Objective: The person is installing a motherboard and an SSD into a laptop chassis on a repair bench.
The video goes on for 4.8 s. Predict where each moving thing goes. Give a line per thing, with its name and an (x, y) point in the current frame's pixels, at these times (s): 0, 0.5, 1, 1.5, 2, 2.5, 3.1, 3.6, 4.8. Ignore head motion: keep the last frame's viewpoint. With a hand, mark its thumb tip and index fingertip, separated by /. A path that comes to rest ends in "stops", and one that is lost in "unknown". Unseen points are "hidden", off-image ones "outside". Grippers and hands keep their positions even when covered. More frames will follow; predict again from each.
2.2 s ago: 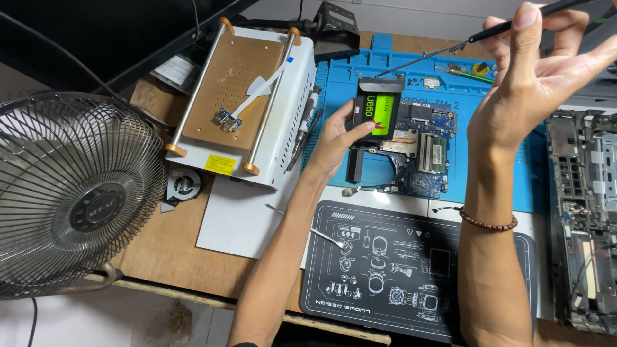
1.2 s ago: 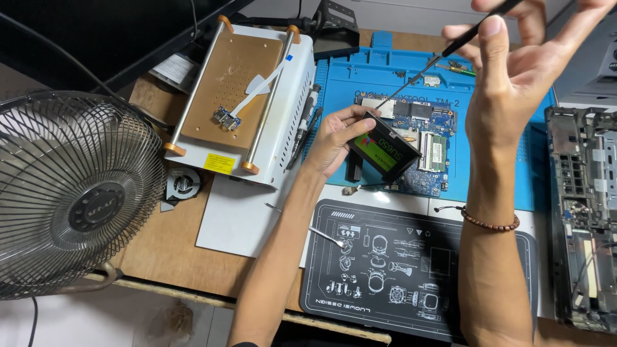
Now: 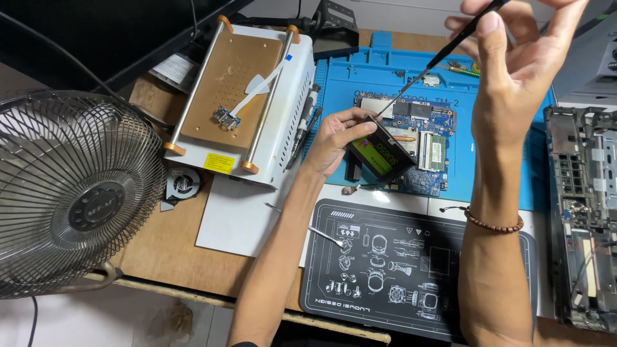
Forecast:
black SSD with green label in a caddy: (381, 151) (380, 150) (379, 151) (368, 145) (374, 141) (373, 139) (362, 127) stops
black screwdriver with blue cap: (443, 53) (446, 59) (447, 59) (450, 40) (434, 45) (410, 58) (424, 48) (450, 46) (429, 56)
left hand: (374, 129)/(377, 118) (374, 128)/(376, 118) (373, 129)/(375, 118) (361, 112)/(362, 110) (366, 115)/(363, 109) (375, 126)/(370, 94) (356, 117)/(357, 114) (366, 112)/(368, 107) (365, 113)/(365, 118)
right hand: (491, 13)/outside (487, 14)/outside (482, 16)/(538, 1) (472, 16)/(497, 12) (445, 33)/(461, 28) (417, 59)/(420, 51) (439, 42)/(445, 34) (483, 16)/(493, 13) (451, 26)/(467, 27)

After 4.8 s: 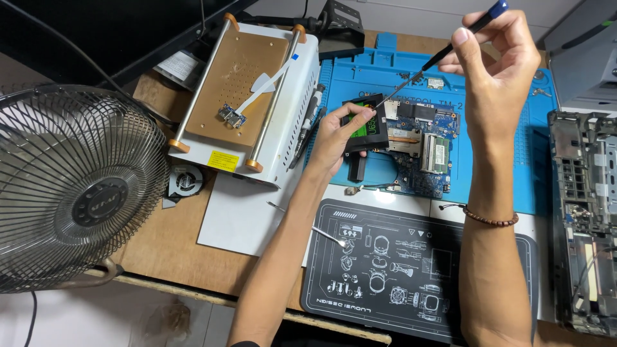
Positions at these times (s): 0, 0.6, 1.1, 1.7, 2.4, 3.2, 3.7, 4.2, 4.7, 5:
black SSD with green label in a caddy: (364, 123) (363, 120) (362, 117) (359, 106) (353, 102) (349, 102) stops
black screwdriver with blue cap: (437, 58) (433, 58) (465, 37) (481, 37) (471, 41) (452, 51) (456, 54) (456, 54) (458, 61) (456, 60)
left hand: (371, 113)/(370, 119) (364, 108)/(366, 112) (366, 112)/(366, 104) (363, 111)/(359, 94) (362, 109)/(347, 82) (357, 109)/(343, 80) stops
right hand: (460, 28)/(475, 29) (454, 33)/(482, 29) (509, 15)/(524, 2) (516, 16)/outside (503, 21)/outside (482, 24)/outside (496, 18)/outside (511, 16)/(542, 0) (502, 18)/(550, 15) (501, 16)/(549, 11)

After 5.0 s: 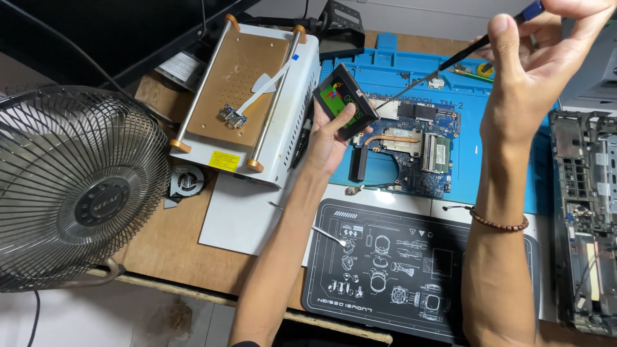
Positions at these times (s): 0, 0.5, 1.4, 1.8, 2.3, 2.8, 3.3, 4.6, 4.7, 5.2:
black SSD with green label in a caddy: (346, 102) (346, 103) (345, 98) (341, 97) (389, 125) (408, 144) (365, 123) stops
black screwdriver with blue cap: (456, 59) (451, 54) (453, 52) (469, 43) (424, 54) (410, 66) (426, 53) (450, 54) stops
left hand: (355, 108)/(339, 80) (356, 108)/(339, 79) (354, 106)/(339, 79) (349, 102)/(343, 83) (386, 143)/(392, 110) (396, 157)/(393, 142) (366, 110)/(344, 104) (374, 113)/(375, 112) (373, 113)/(373, 113) (370, 110)/(369, 113)
right hand: (501, 15)/(549, 9) (500, 16)/outside (486, 14)/outside (519, 6)/(529, 14) (446, 46)/(452, 44) (431, 63)/(433, 59) (445, 48)/(451, 43) (489, 21)/(492, 17) stops

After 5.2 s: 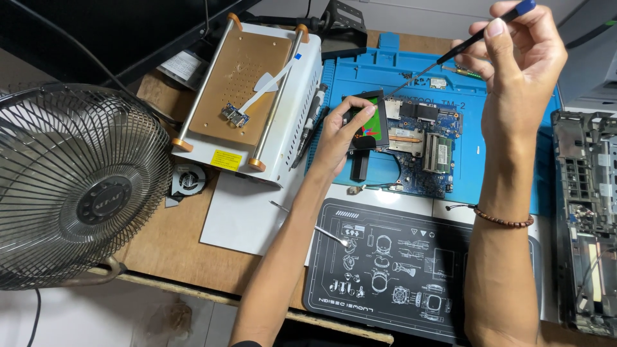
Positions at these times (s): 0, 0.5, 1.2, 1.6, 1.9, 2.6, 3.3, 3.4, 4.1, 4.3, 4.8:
black SSD with green label in a caddy: (366, 121) (366, 121) (366, 121) (365, 117) (358, 107) (352, 99) (348, 98) stops
black screwdriver with blue cap: (453, 53) (449, 53) (449, 53) (449, 50) (472, 43) (474, 48) (465, 50) (466, 56) (467, 52) (468, 54) (469, 60)
left hand: (372, 110)/(372, 113) (373, 110)/(371, 114) (372, 111)/(373, 111) (366, 105)/(371, 98) (365, 112)/(329, 64) (359, 109)/(347, 79) (355, 108)/(336, 81) (353, 110)/(331, 83) (352, 110)/(321, 92) (352, 110)/(326, 83) (354, 108)/(332, 78)
right hand: (494, 21)/(496, 15) (485, 23)/(489, 17) (485, 22)/(490, 16) (487, 20)/(505, 11) (526, 13)/outside (532, 19)/outside (530, 12)/outside (520, 12)/outside (532, 8)/outside (538, 4)/(569, 1) (526, 9)/(568, 14)

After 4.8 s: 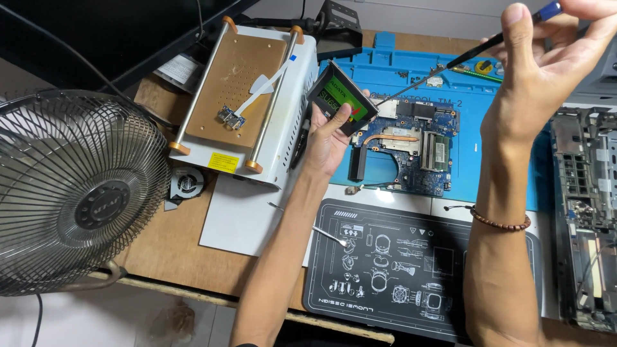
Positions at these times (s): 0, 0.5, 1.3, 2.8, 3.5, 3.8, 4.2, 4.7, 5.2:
black SSD with green label in a caddy: (342, 98) (341, 98) (343, 100) (349, 99) (357, 101) (362, 108) stops
black screwdriver with blue cap: (463, 58) (458, 52) (456, 51) (458, 59) (453, 68) (452, 77) (462, 72) (458, 74) (456, 79)
left hand: (350, 109)/(328, 78) (348, 107)/(333, 79) (349, 109)/(325, 85) (353, 111)/(326, 95) (361, 111)/(341, 93) (360, 111)/(339, 101) stops
right hand: (517, 6)/(560, 10) (518, 4)/(546, 4) (492, 11)/(551, 1) (471, 18)/(490, 9) (457, 28)/(469, 17) (449, 32)/(457, 34) (477, 18)/(495, 31) (468, 22)/(488, 32) (455, 28)/(471, 46)

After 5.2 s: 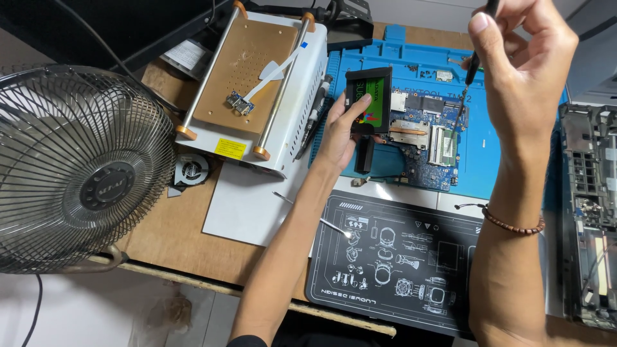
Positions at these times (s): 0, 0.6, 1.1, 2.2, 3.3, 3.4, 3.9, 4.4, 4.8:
black SSD with green label in a caddy: (368, 100) (375, 103) (378, 101) (390, 96) (222, 218) stops
black screwdriver with blue cap: (473, 67) (462, 103) (454, 31) (417, 80) (250, 199) (249, 198) (266, 205) (288, 198) (255, 185)
left hand: (369, 99)/(345, 92) (362, 97)/(372, 88) (360, 99)/(380, 89) (387, 107)/(374, 93) (213, 246)/(207, 227) (214, 248)/(202, 229) (225, 250)/(204, 229) (242, 237)/(235, 218) (242, 237)/(237, 221)
right hand: (475, 14)/(490, 34) (447, 36)/(437, 43) (450, 42)/(442, 44) (384, 124)/(414, 90) (233, 247)/(239, 206) (234, 240)/(238, 202) (270, 225)/(271, 203) (301, 211)/(298, 202) (271, 196)/(267, 189)

